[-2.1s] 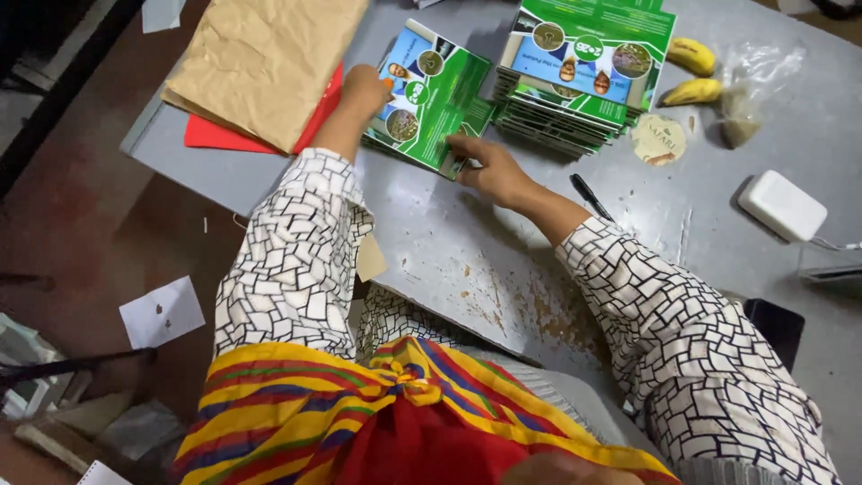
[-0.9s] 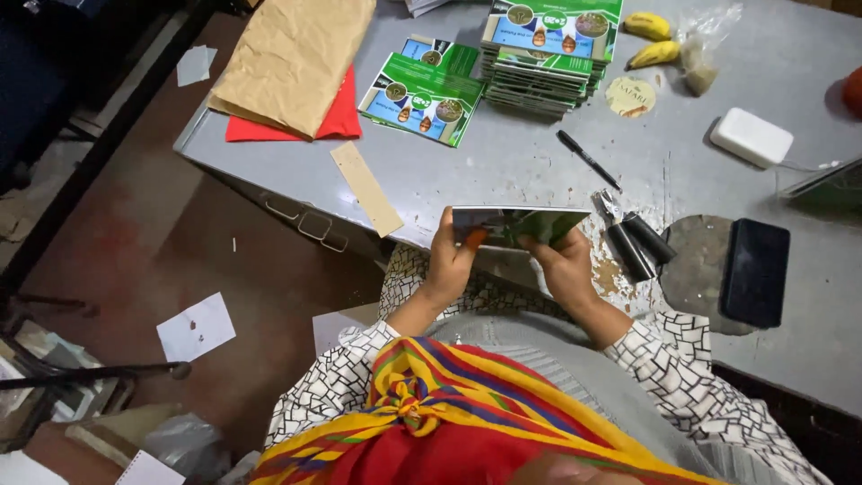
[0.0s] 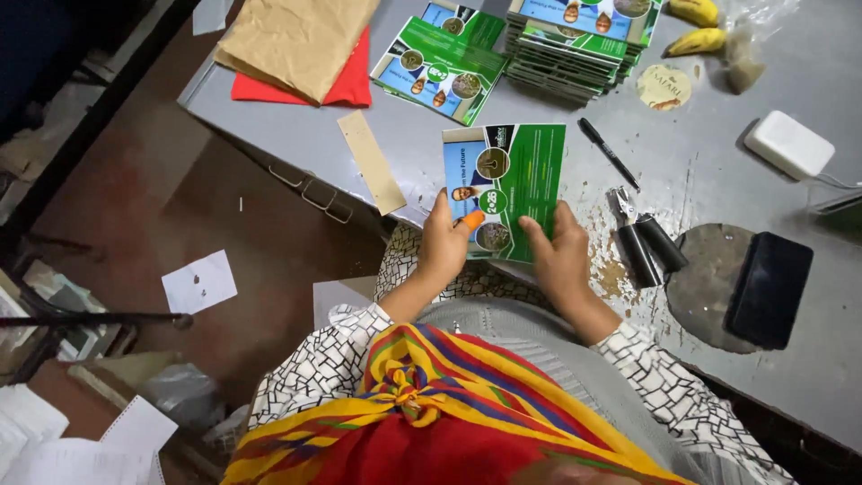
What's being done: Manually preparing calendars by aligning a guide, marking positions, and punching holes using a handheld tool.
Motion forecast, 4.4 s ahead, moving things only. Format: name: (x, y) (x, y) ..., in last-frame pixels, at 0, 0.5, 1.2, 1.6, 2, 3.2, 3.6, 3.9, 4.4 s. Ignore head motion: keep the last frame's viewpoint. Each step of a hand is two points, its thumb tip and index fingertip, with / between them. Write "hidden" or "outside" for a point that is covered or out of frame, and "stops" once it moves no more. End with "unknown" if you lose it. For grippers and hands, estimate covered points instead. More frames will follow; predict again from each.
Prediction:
calendar set with green and blue cover: (504, 191) (508, 191) (495, 182) (493, 182) (493, 185) (508, 173) (507, 175) (502, 177) (504, 181)
calendar page with trees photo: hidden hidden hidden hidden hidden (375, 187) (357, 181) stops
left hand: (490, 214)/(453, 187) (466, 211)/(452, 186) (442, 200)/(453, 187) (450, 203)/(452, 191) (452, 206)/(452, 201) (379, 186)/(378, 182) (391, 178)/(393, 169) (455, 196)/(457, 183) (463, 203)/(463, 193)

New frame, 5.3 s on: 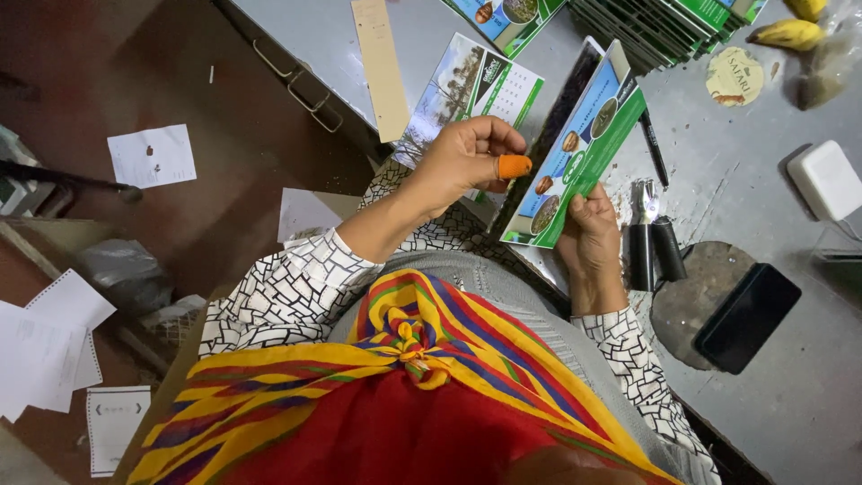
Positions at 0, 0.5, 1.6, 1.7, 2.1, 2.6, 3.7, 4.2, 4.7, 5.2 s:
calendar set with green and blue cover: (574, 148) (577, 149) (603, 156) (615, 154) (602, 164) (597, 193) (596, 170) (585, 168) stops
calendar page with hillside photo: hidden hidden (510, 141) (514, 140) (513, 136) (530, 124) stops
left hand: (525, 159)/(521, 146) (521, 159)/(517, 147) (457, 142)/(466, 124) (457, 140)/(466, 125) (480, 131)/(485, 104) (537, 182)/(546, 175) (552, 180)/(551, 176) (544, 175)/(537, 184) (540, 174)/(532, 186) (518, 190)/(529, 174)
right hand: (573, 194)/(574, 175) (579, 195)/(579, 176) (604, 200)/(617, 192) (610, 199)/(624, 190) (598, 205)/(615, 198) (578, 204)/(597, 203) (601, 203)/(605, 177) (593, 205)/(593, 176) (592, 207)/(589, 184) (586, 203)/(604, 185)

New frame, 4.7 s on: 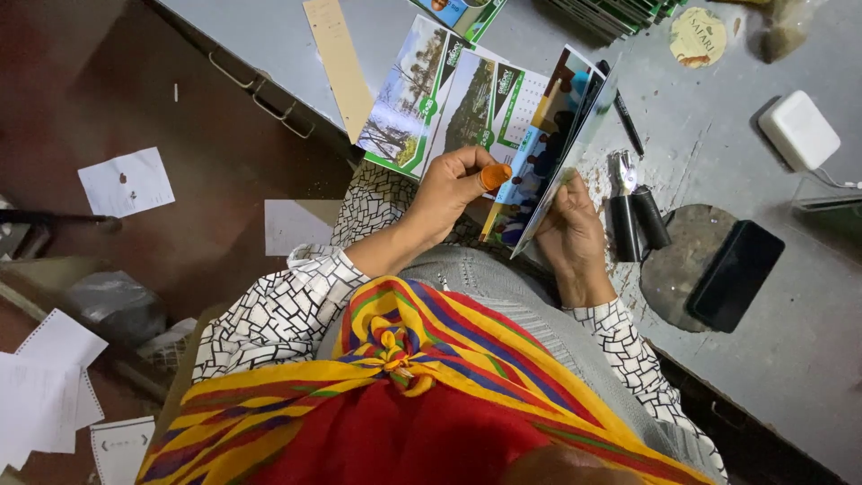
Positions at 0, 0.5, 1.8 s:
calendar set with green and blue cover: (555, 155) (553, 155) (523, 172)
left hand: (505, 167)/(500, 179) (486, 185)/(495, 168) (478, 164)/(473, 148)
right hand: (565, 192)/(560, 169) (556, 190)/(573, 169) (519, 226)/(550, 177)

